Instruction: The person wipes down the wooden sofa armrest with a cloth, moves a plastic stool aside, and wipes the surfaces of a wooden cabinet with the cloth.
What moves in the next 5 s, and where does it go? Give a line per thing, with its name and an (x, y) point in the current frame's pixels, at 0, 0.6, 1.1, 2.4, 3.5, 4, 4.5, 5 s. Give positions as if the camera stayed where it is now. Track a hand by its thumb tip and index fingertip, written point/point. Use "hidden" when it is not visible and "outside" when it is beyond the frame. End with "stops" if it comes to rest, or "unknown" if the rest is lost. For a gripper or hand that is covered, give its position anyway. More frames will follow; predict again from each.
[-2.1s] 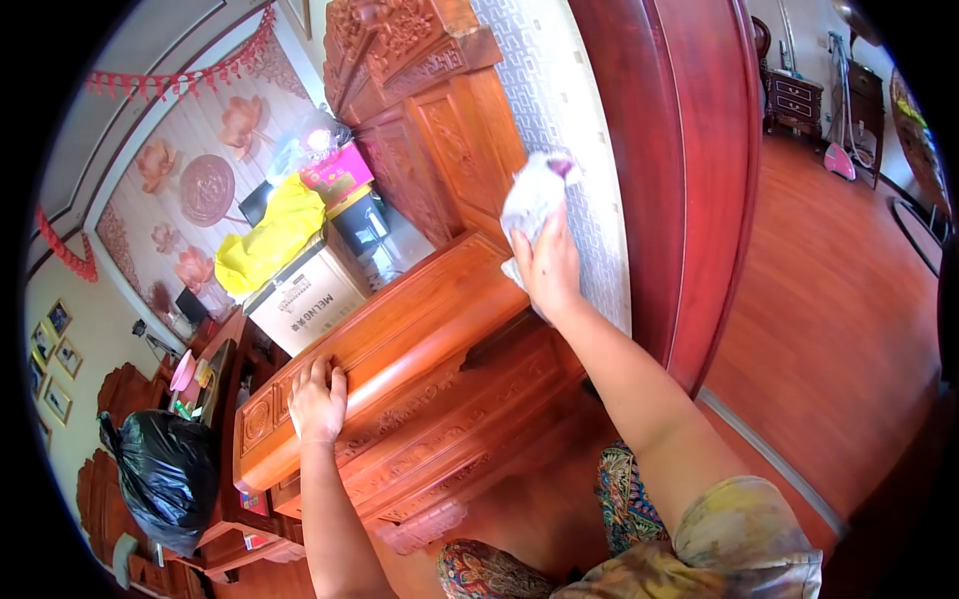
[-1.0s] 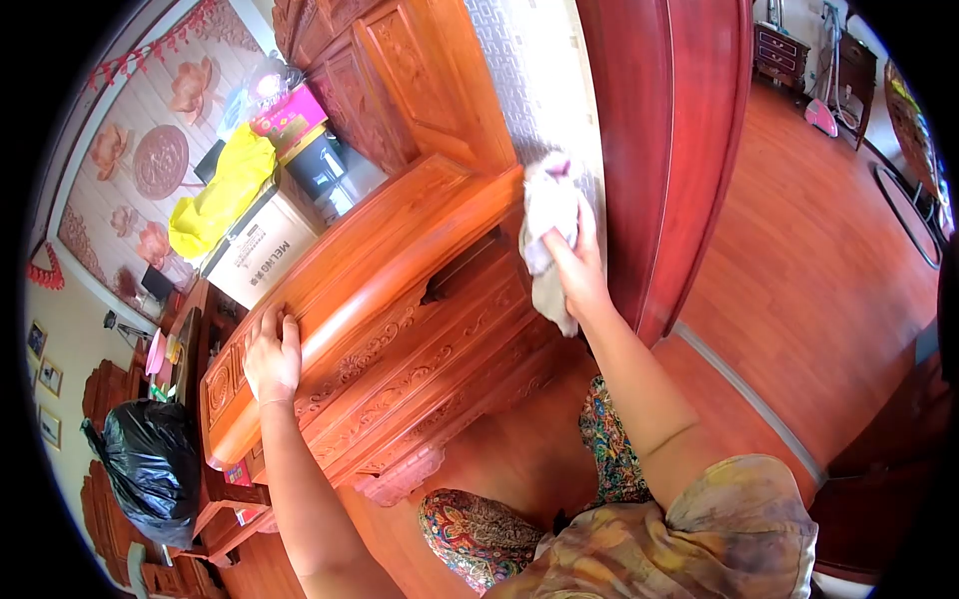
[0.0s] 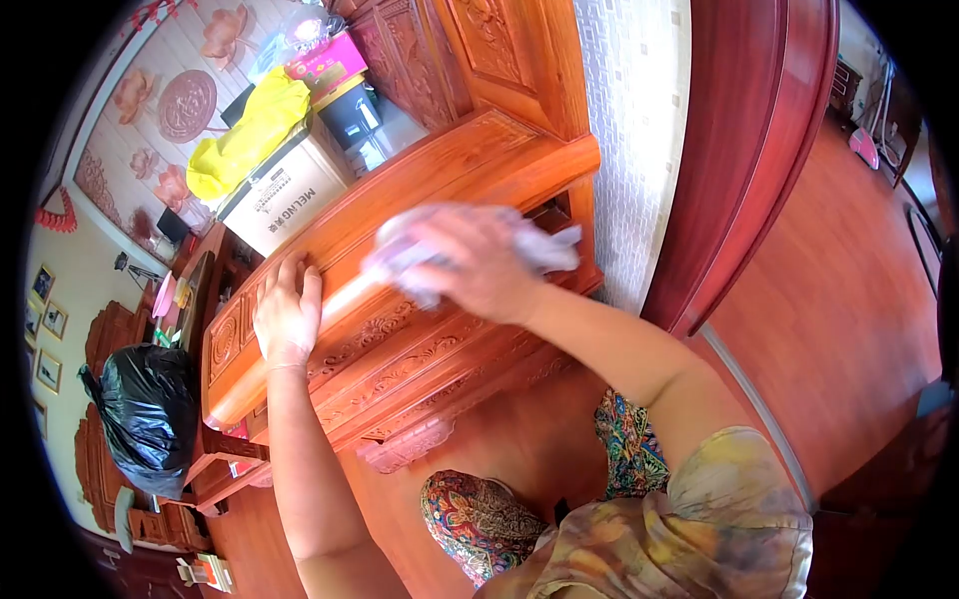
light gray cleaning cloth: (457, 247) (561, 180) (532, 258) (590, 253) (593, 223) (595, 275) (622, 270) (560, 253)
right hand: (438, 278)/(410, 268) (555, 201)/(552, 180) (544, 264)/(533, 244) (588, 244)/(611, 226) (592, 225)/(613, 209) (614, 256)/(606, 256) (644, 250)/(624, 235) (522, 247)/(529, 224)

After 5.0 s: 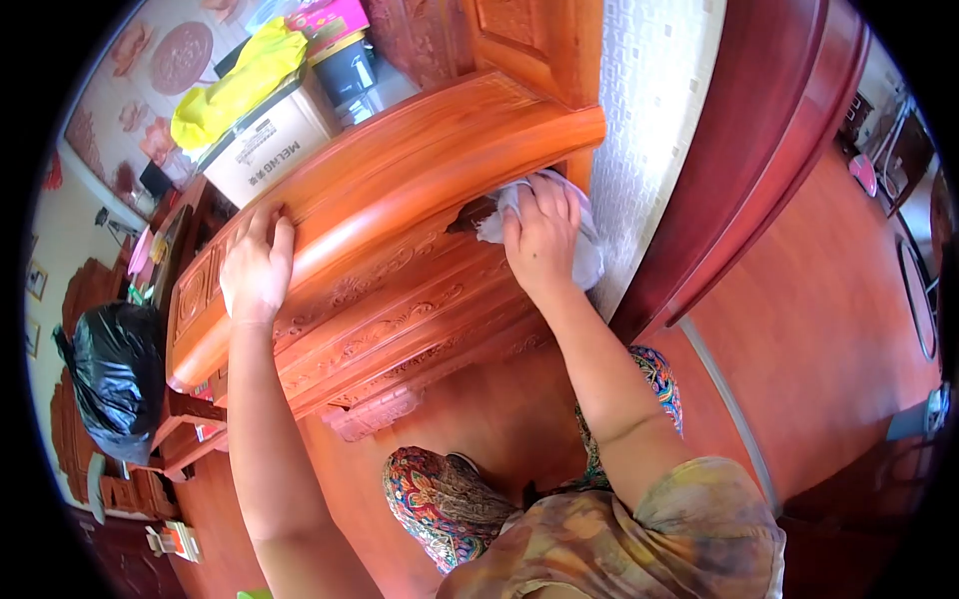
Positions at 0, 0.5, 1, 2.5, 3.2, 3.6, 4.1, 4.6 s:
light gray cleaning cloth: (551, 225) (557, 202) (505, 241) (528, 249) (523, 249) (533, 236) (538, 202) (545, 206)
right hand: (512, 214)/(522, 191) (474, 178)/(476, 152) (483, 224)/(478, 205) (476, 179)/(482, 149) (460, 162)/(460, 141) (458, 207)/(455, 183) (447, 140)/(457, 120) (433, 175)/(431, 163)

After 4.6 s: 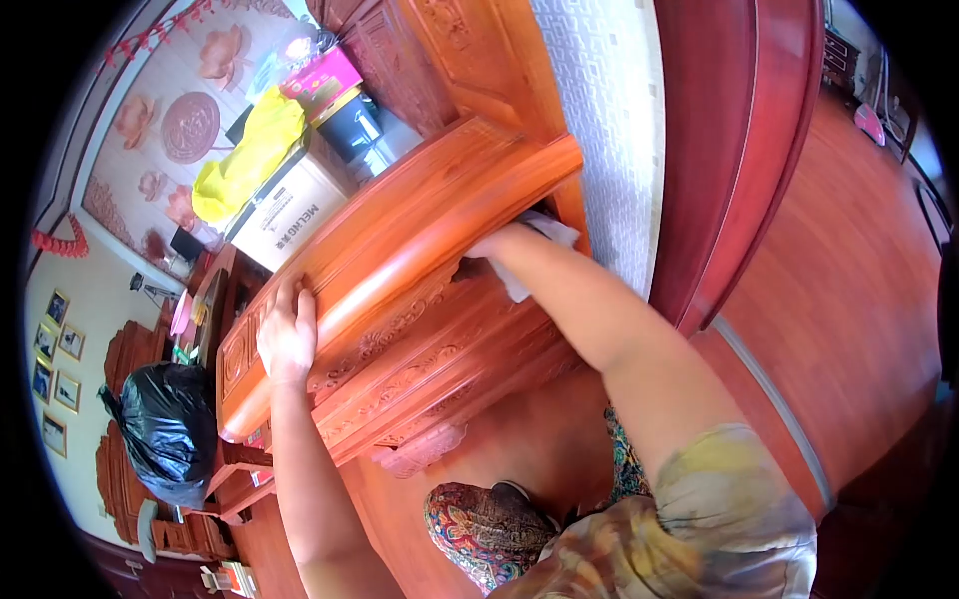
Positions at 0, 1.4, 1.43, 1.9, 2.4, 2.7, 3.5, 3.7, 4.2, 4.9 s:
light gray cleaning cloth: (542, 240) (541, 317) (540, 317) (546, 331) (530, 404) (528, 435) (569, 258) (542, 246) (533, 232) (524, 220)
left hand: (302, 292)/(297, 277) (300, 293)/(294, 278) (300, 293)/(294, 278) (283, 317)/(269, 295) (524, 446)/(515, 421) (503, 448)/(502, 430) (290, 357)/(270, 334) (285, 329)/(268, 309) (281, 330)/(266, 310) (257, 366)/(245, 344)
right hand: (431, 230)/(430, 217) (553, 273)/(536, 268) (556, 273)/(536, 268) (570, 288)/(536, 282) (556, 362)/(528, 357) (579, 385)/(570, 377) (565, 295)/(577, 251) (509, 290)/(500, 254) (454, 244)/(449, 229) (451, 215)/(448, 198)

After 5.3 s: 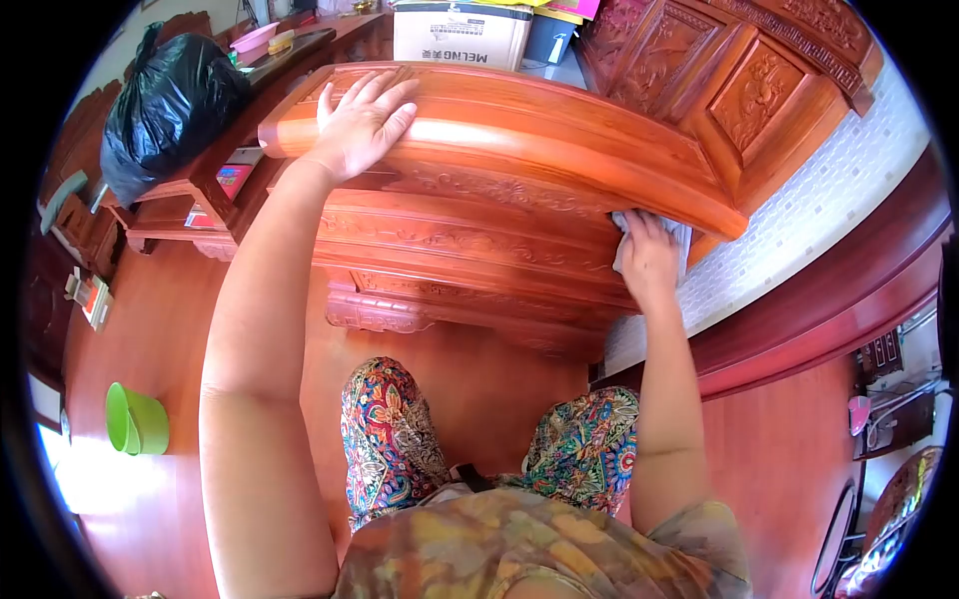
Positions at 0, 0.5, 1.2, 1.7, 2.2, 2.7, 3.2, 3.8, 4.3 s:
light gray cleaning cloth: (653, 240) (592, 267) (523, 211) (514, 210) (519, 207) (554, 220) (562, 230) (532, 238) (593, 240)
right hand: (627, 238)/(632, 210) (610, 259)/(635, 241) (505, 227)/(493, 214) (501, 227)/(486, 210) (503, 224)/(490, 207) (530, 231)/(520, 216) (532, 247)/(522, 236) (512, 254)/(502, 235) (569, 259)/(568, 235)

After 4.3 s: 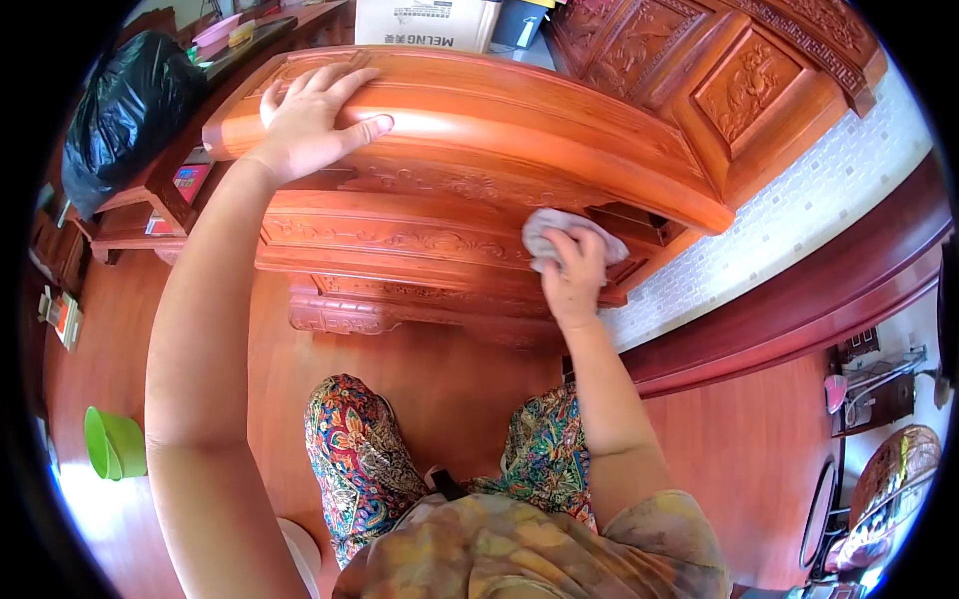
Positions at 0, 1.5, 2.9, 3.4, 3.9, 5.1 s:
light gray cleaning cloth: (569, 238) (586, 257) (481, 206) (440, 200) (492, 219) (400, 338)
right hand: (543, 259)/(542, 234) (599, 241)/(617, 223) (456, 223)/(445, 202) (424, 212)/(410, 192) (478, 224)/(468, 201) (443, 284)/(427, 267)

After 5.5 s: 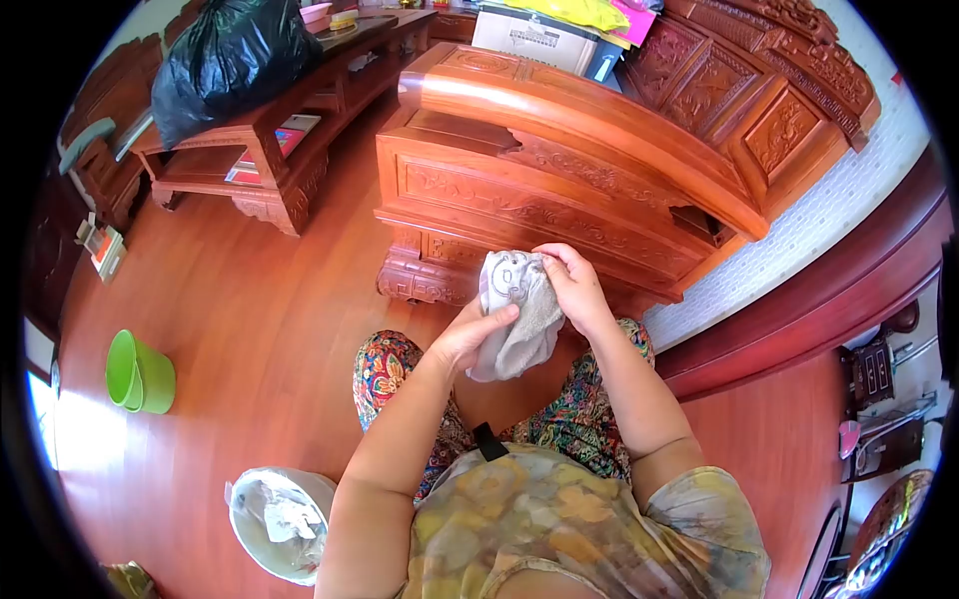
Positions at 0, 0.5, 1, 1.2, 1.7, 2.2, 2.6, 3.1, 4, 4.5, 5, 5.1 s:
light gray cleaning cloth: (517, 310) (512, 278) (552, 177) (547, 178) (533, 165) (503, 167) (529, 177) (565, 191) (579, 209) (548, 188) (544, 174) (571, 186)
left hand: (514, 302)/(521, 289) (505, 254)/(498, 243) (593, 200)/(568, 182) (577, 186)/(561, 166) (541, 149)/(516, 144) (506, 147)/(483, 145) (530, 162)/(502, 154) (576, 190)/(558, 168) (591, 208)/(580, 190) (569, 190)/(556, 171) (556, 163)/(539, 154) (588, 180)/(571, 166)
right hand: (544, 257)/(533, 254) (696, 159)/(696, 144) (685, 137)/(684, 138) stops

